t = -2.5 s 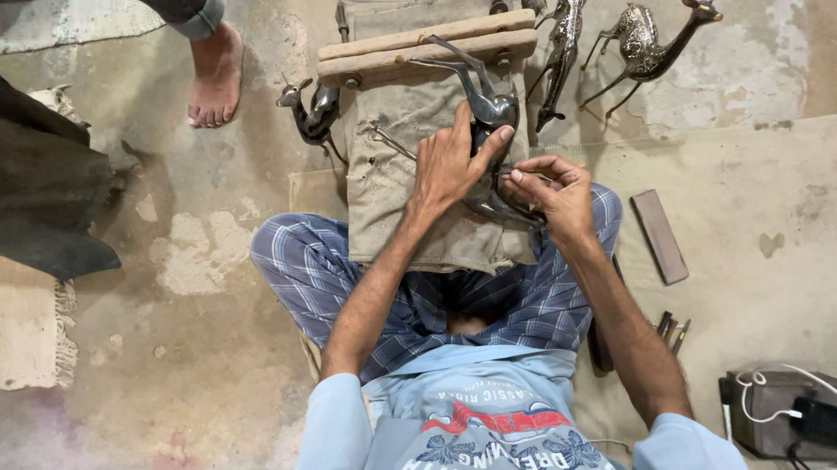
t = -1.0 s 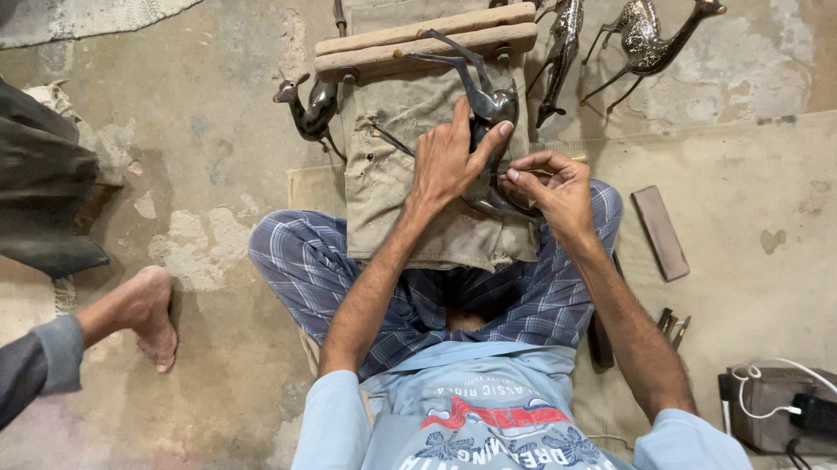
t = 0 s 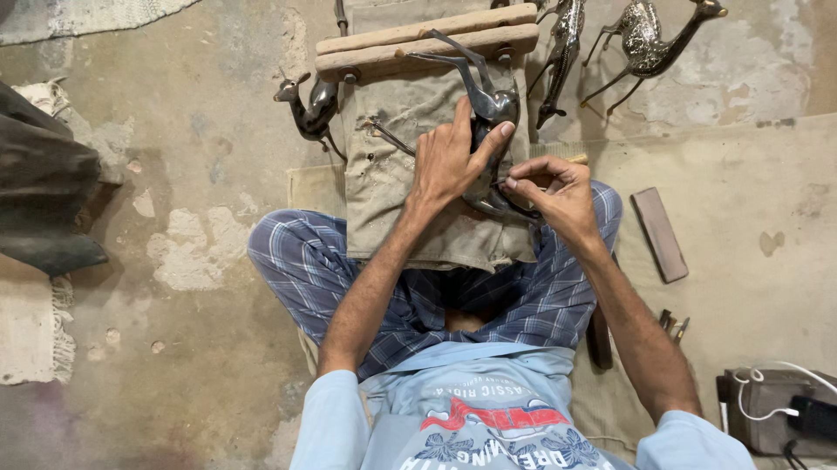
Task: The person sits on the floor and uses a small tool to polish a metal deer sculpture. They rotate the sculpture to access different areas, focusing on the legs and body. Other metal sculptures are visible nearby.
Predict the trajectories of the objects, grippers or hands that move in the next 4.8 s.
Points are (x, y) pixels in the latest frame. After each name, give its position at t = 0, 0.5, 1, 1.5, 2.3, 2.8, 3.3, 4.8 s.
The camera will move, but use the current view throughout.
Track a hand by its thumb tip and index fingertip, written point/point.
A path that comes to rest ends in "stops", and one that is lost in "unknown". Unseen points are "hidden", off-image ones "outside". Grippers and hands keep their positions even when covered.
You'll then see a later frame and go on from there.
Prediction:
small wooden-handled tool: (543, 170) (542, 169) (579, 176) (538, 184) (536, 184) (535, 184) (537, 184) (540, 190)
right hand: (513, 181)/(513, 170) (514, 182)/(514, 171) (553, 181)/(550, 175) (507, 195)/(504, 185) (506, 194)/(503, 186) (507, 194)/(504, 187) (508, 200)/(506, 192) (522, 216)/(520, 210)

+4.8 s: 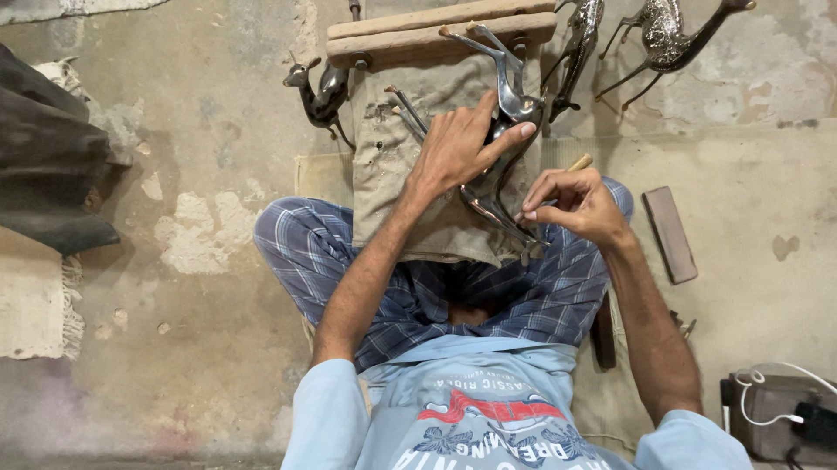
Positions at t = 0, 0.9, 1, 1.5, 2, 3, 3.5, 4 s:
right hand: (533, 216)/(531, 210) (513, 190)/(514, 181) (512, 192)/(512, 186) (512, 197)/(512, 189) (513, 197)/(512, 189) (517, 210)/(515, 204) (519, 210)/(518, 204) (526, 214)/(525, 205)

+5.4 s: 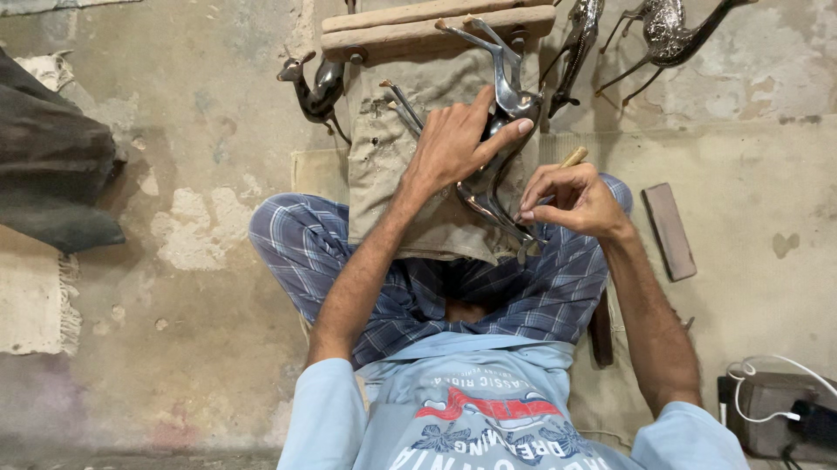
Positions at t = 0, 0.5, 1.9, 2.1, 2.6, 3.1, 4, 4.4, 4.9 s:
smooth dark metal deer sculpture: (494, 149) (495, 145) (445, 150) (447, 151) (447, 150) (446, 150) (489, 174) (495, 196) (472, 223)
small wooden-handled tool: (551, 187) (574, 179) (589, 175) (586, 177) (588, 176) (586, 178) (546, 222) (544, 204) (541, 185)
left hand: (524, 128)/(494, 97) (527, 151)/(494, 134) (464, 132)/(439, 134) (466, 132)/(438, 131) (466, 131)/(436, 134) (465, 130)/(435, 131) (453, 179)/(452, 170) (439, 281)/(446, 261) (467, 261)/(438, 220)
right hand: (530, 216)/(529, 210) (547, 201)/(549, 194) (549, 178)/(552, 169) (546, 179)/(549, 170) (547, 180)/(549, 172) (545, 179)/(550, 170) (519, 209)/(515, 211) (543, 188)/(536, 191) (500, 202)/(500, 189)

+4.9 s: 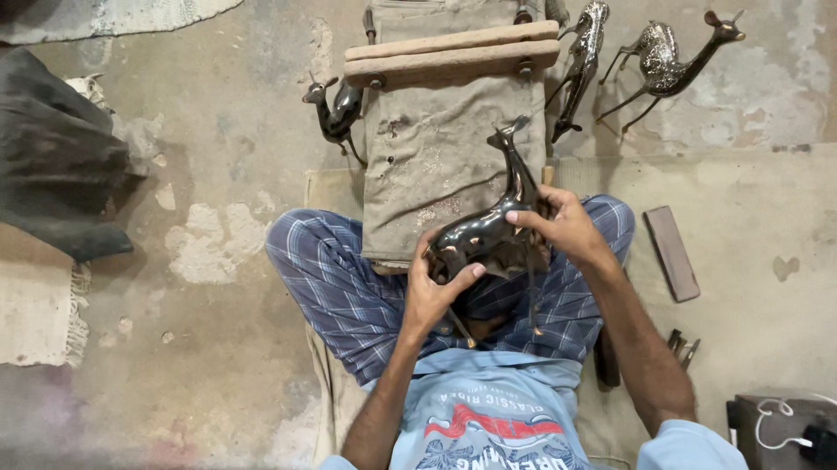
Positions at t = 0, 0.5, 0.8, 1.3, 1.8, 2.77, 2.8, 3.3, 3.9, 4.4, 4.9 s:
small wooden-handled tool: (548, 198) (584, 133) (547, 132) (536, 124) (537, 122) (538, 123) (538, 123) (541, 128) (553, 139) (558, 148) (564, 159)
right hand: (508, 214)/(508, 202) (559, 146)/(574, 92) (516, 147)/(512, 133) (504, 143)/(501, 132) (505, 141)/(503, 130) (506, 142)/(505, 134) (506, 143)/(505, 134) (508, 150)/(507, 142) (515, 158)/(516, 152) (518, 167)/(522, 162) (527, 175)/(527, 168)

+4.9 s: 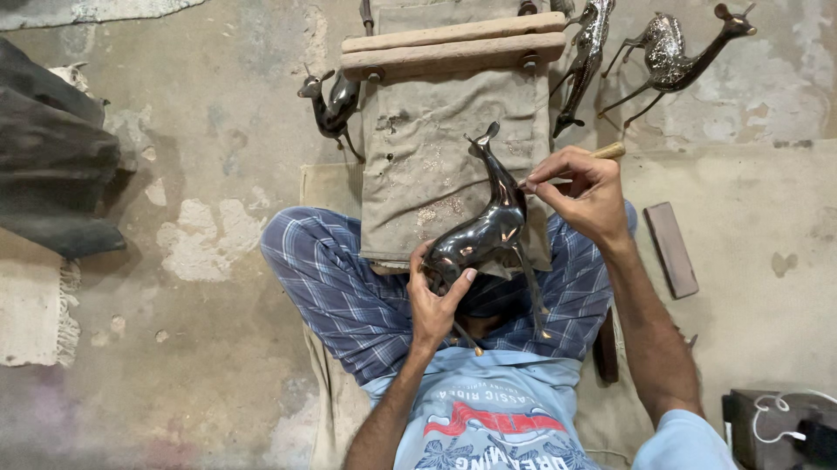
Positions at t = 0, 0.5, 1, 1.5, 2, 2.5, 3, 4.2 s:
small wooden-handled tool: (572, 168) (577, 184) (579, 197) (581, 201) (583, 211) (583, 220) (582, 230) (573, 249)
right hand: (533, 183)/(533, 177) (538, 191)/(539, 187) (538, 199)/(540, 194) (538, 203)/(541, 196) (540, 207)/(542, 199) (538, 212)/(542, 205) (537, 219)/(542, 213) (535, 252)/(535, 246)

